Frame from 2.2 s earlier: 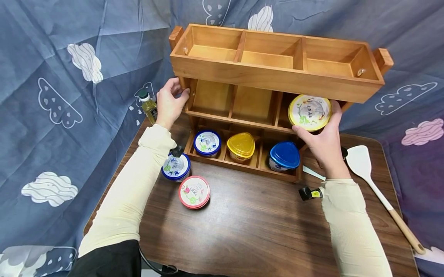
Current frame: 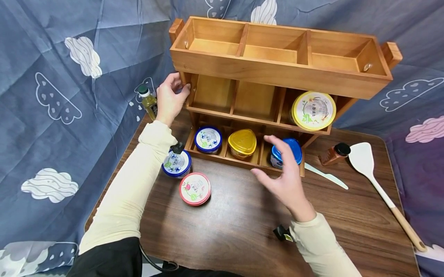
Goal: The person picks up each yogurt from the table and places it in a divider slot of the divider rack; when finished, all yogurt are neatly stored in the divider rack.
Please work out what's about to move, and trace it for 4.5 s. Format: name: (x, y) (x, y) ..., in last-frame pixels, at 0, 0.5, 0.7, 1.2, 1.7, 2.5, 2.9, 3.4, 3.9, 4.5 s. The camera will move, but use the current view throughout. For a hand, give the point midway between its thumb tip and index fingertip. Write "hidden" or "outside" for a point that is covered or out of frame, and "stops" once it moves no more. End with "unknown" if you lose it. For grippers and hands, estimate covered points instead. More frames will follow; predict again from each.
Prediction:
red-rimmed strawberry yogurt tub: (195, 189) (195, 189) (195, 189) (195, 189) (195, 189) (195, 189) (196, 189) (199, 189) (212, 171) (232, 142)
right hand: (267, 154) (235, 171) (227, 176) (217, 182) (211, 186) (205, 189) (205, 189) (209, 189) (222, 173) (244, 146)

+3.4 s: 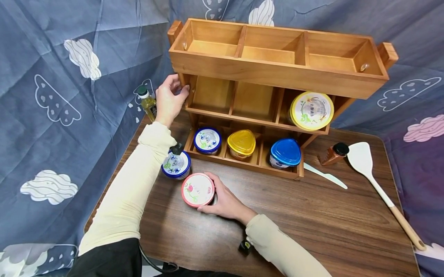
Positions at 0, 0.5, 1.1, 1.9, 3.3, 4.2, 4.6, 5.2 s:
red-rimmed strawberry yogurt tub: (198, 190) (211, 172) (231, 142) (258, 109) (256, 102) stops
right hand: (208, 190) (221, 174) (243, 147) (269, 114) (266, 103) (274, 108) (247, 128) (215, 155)

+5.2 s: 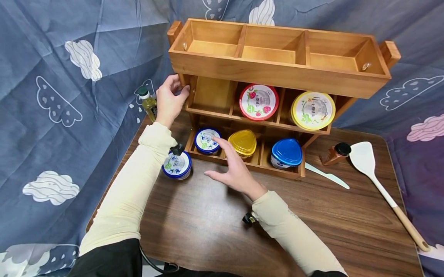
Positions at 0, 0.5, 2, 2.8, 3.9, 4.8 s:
blue-rimmed blueberry yogurt tub: (177, 164) (177, 164) (177, 164) (177, 165) (195, 158) (210, 147)
right hand: (216, 155) (204, 167) (189, 165) (187, 165) (206, 159) (222, 150)

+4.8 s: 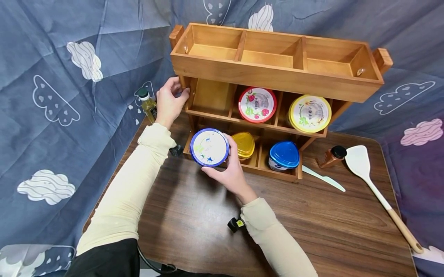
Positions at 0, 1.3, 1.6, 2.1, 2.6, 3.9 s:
blue-rimmed blueberry yogurt tub: (210, 148) (209, 105) (207, 103) (207, 97) stops
right hand: (221, 151) (222, 109) (219, 106) (219, 98) stops

